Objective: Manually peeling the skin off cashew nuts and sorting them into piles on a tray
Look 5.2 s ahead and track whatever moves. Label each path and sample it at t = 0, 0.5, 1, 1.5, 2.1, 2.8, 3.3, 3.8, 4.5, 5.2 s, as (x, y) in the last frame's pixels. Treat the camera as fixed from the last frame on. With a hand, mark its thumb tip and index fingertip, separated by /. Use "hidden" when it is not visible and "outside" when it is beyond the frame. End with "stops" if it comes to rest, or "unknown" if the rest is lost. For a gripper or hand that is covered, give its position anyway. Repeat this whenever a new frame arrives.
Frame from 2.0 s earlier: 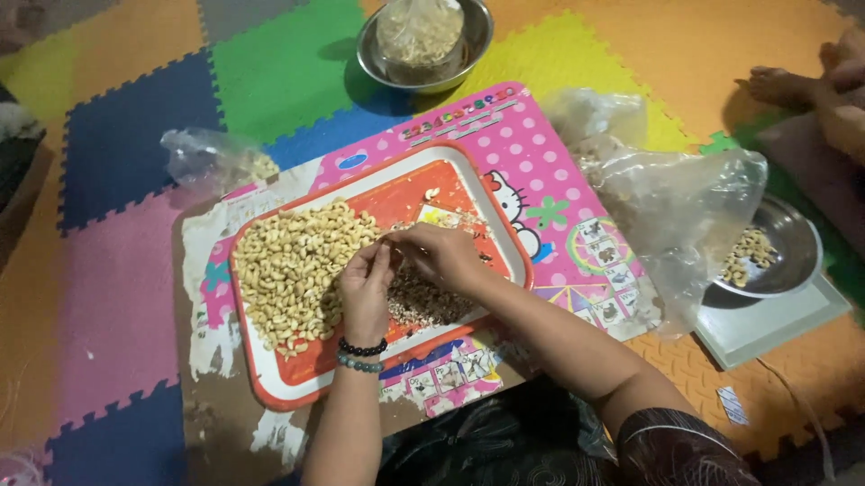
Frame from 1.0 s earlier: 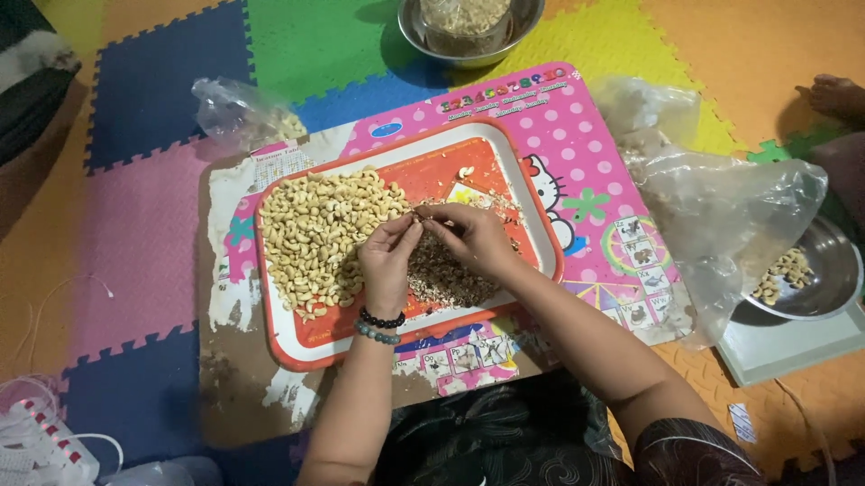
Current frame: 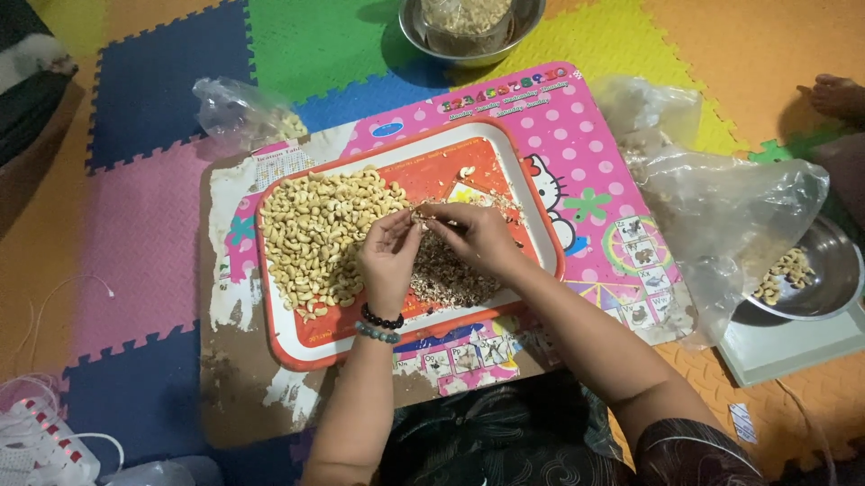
small peeling blade: (420, 211) (425, 203) (424, 208) (421, 211) (423, 205) (422, 210) (420, 211) (418, 217) (462, 159) (449, 183)
cashew nut: (466, 171) (466, 171) (466, 171) (466, 171) (466, 171) (466, 171) (466, 171) (466, 171) (463, 174) (440, 219)
left hand: (421, 227)/(405, 210) (417, 226)/(401, 205) (408, 220)/(410, 206) (403, 221)/(408, 213) (404, 215)/(414, 210) (405, 218)/(415, 222) (410, 218)/(415, 207) (414, 224)/(418, 221) (395, 218)/(385, 196) (432, 230)/(430, 208)
right hand: (431, 225)/(425, 211) (432, 215)/(423, 200) (430, 219)/(421, 204) (428, 222)/(419, 206) (433, 215)/(422, 201) (430, 223)/(421, 208) (429, 222)/(423, 212) (435, 224)/(423, 215) (479, 181)/(460, 152) (442, 212)/(445, 191)

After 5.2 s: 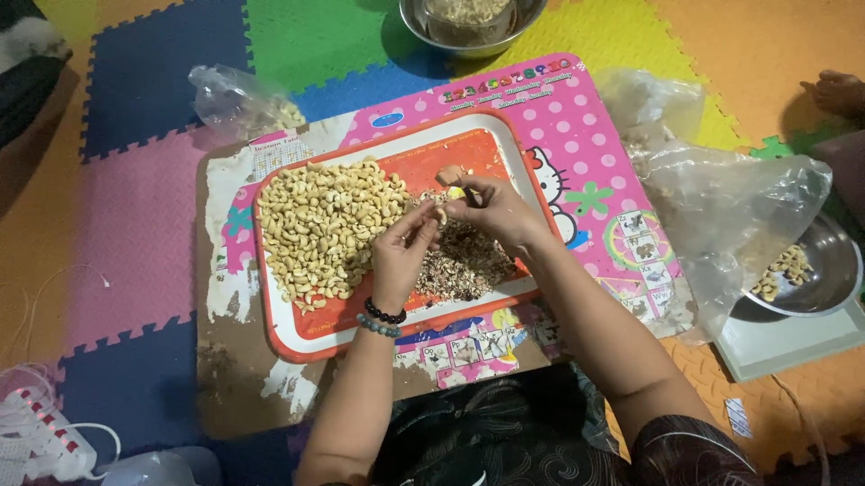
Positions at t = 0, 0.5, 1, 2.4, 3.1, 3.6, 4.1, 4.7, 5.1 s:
small peeling blade: (450, 177) (442, 181) (471, 157) (402, 273) (468, 195) (474, 162) (434, 206) (423, 217) (441, 199)
cashew nut: hidden hidden hidden hidden hidden (369, 179) (417, 212) (415, 216) hidden
left hand: (433, 224)/(431, 202) (429, 222)/(426, 200) (402, 213)/(395, 190) (417, 222)/(421, 211) (401, 213)/(404, 217) (368, 182)/(372, 176) (410, 213)/(416, 203) (410, 218)/(415, 207) (407, 224)/(408, 219)
right hand: (443, 206)/(446, 185) (429, 220)/(433, 188) (478, 179)/(471, 155) (413, 287)/(413, 279) (474, 212)/(476, 196) (478, 184)/(472, 159) (434, 225)/(428, 203) (436, 228)/(422, 216) (456, 217)/(439, 198)

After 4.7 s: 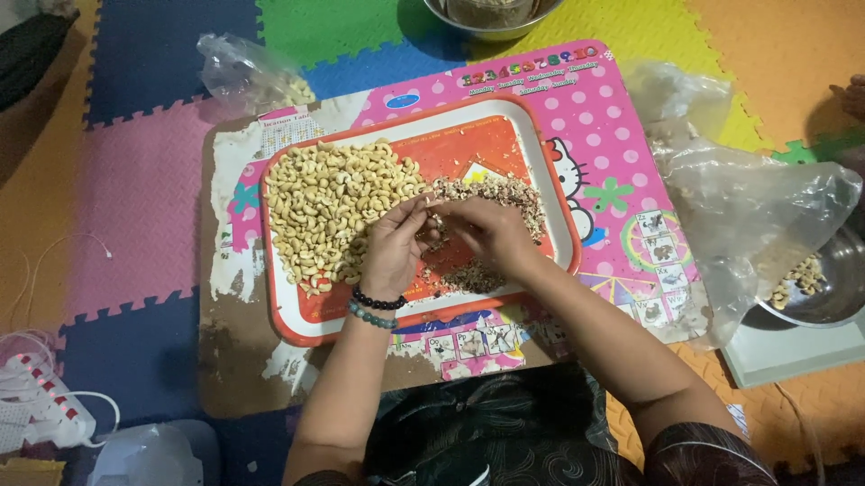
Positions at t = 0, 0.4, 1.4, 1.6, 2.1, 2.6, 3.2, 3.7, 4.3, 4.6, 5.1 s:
small peeling blade: (437, 207) (455, 189) (470, 170) (472, 170) (448, 203) (441, 211) (436, 213) (438, 208) (434, 208) (437, 204) (446, 200)
cashew nut: hidden hidden hidden (440, 222) (432, 207) (432, 216) (427, 214) (420, 212) (425, 211) (429, 211) (433, 217)
left hand: (422, 207)/(428, 196) (418, 213)/(419, 208) (410, 195)/(412, 195) (446, 213)/(447, 211) (428, 215)/(427, 201) (431, 221)/(430, 207) (424, 215)/(423, 208) (409, 208)/(418, 207) (423, 213)/(426, 212) (422, 212)/(427, 212) (430, 219)/(430, 215)
right hand: (449, 219)/(436, 206) (470, 208)/(454, 188) (473, 190)/(469, 174) (474, 187)/(472, 172) (454, 221)/(449, 207) (452, 222)/(443, 209) (452, 223)/(438, 211) (448, 218)/(438, 204) (451, 220)/(435, 207) (450, 214)/(437, 201) (460, 211)/(446, 197)

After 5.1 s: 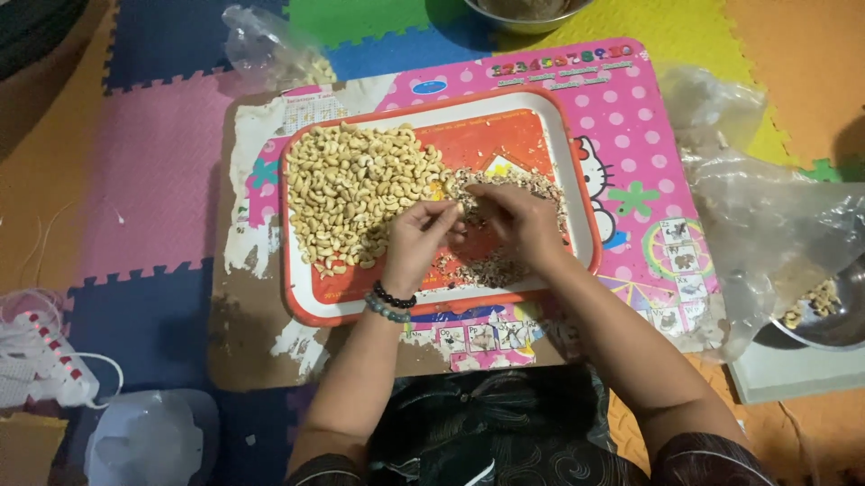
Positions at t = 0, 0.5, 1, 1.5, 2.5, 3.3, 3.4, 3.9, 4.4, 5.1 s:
small peeling blade: (473, 190) (491, 176) (491, 175) (489, 177) (455, 214) (454, 213) (454, 212) (450, 221) (453, 218) (491, 183)
cashew nut: hidden hidden hidden hidden (449, 220) (446, 219) (447, 220) (442, 225) (441, 227) (376, 202)
left hand: (455, 209)/(454, 204) (343, 199)/(343, 191) (357, 228)/(357, 224) (368, 233)/(366, 225) (454, 227)/(442, 216) (452, 226)/(439, 212) (455, 228)/(440, 214) (449, 231)/(434, 220) (452, 234)/(435, 223) (373, 209)/(371, 198)
right hand: (486, 203)/(474, 188) (499, 188)/(492, 174) (497, 186)/(492, 174) (495, 191)/(489, 177) (466, 223)/(457, 217) (466, 223)/(456, 215) (470, 223)/(459, 214) (463, 228)/(454, 219) (463, 224)/(452, 219) (497, 199)/(487, 187)

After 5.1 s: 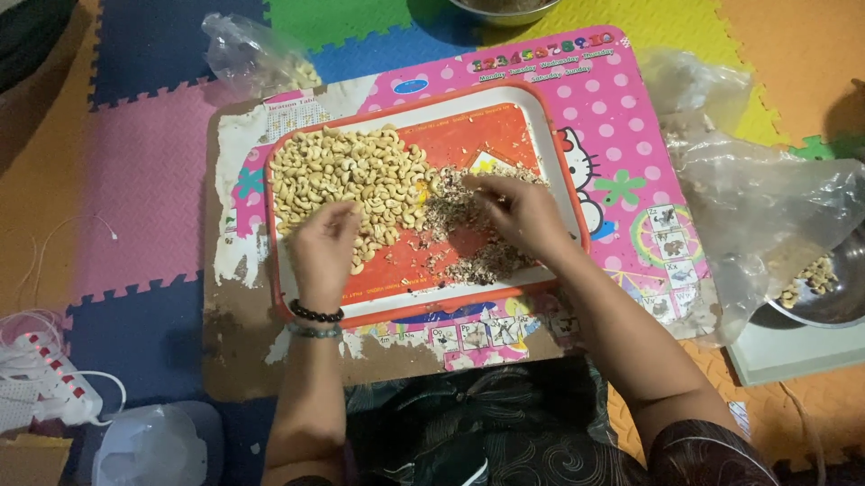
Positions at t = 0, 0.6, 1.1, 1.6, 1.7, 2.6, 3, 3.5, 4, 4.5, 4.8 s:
small peeling blade: (470, 182) (483, 167) stops
left hand: (354, 215)/(352, 204) (331, 184)/(332, 180) (312, 217)/(311, 209) (365, 225)/(365, 213) (364, 203)/(366, 195) (358, 233)/(362, 225) (348, 195)/(348, 172) (301, 232)/(306, 227) (306, 230)/(309, 223) (309, 219)/(313, 211) (308, 226)/(312, 221)
right hand: (478, 198)/(467, 186) (489, 184)/(482, 171) (482, 186)/(480, 168) (487, 187)/(480, 172) stops

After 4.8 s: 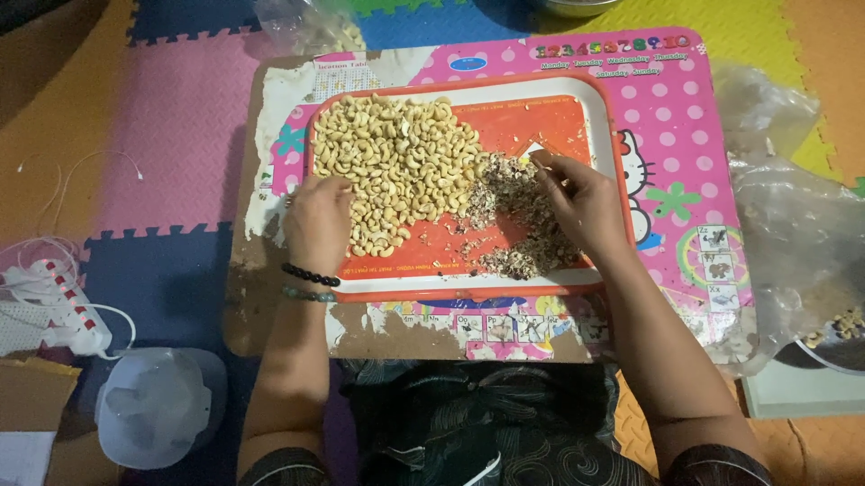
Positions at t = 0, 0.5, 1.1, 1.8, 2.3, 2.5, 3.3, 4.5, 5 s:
small peeling blade: (541, 159) (541, 155) (541, 157) (495, 185) (484, 201) (490, 199) (511, 176) (497, 183) (491, 191)
cashew nut: hidden hidden hidden (475, 189) (472, 206) (435, 201) hidden hidden hidden
left hand: (346, 194)/(349, 189) (400, 218)/(398, 220) (386, 158)/(378, 151) (472, 195)/(467, 188) (474, 211)/(470, 207) (429, 201)/(430, 193) (436, 183)/(434, 171) (478, 200)/(473, 186) (480, 203)/(476, 191)
right hand: (541, 175)/(539, 161) (544, 173)/(542, 162) (541, 173)/(541, 161) (492, 201)/(490, 177) (499, 212)/(485, 201) (508, 209)/(493, 199) (518, 197)/(513, 182) (496, 200)/(492, 176) (493, 206)/(488, 188)

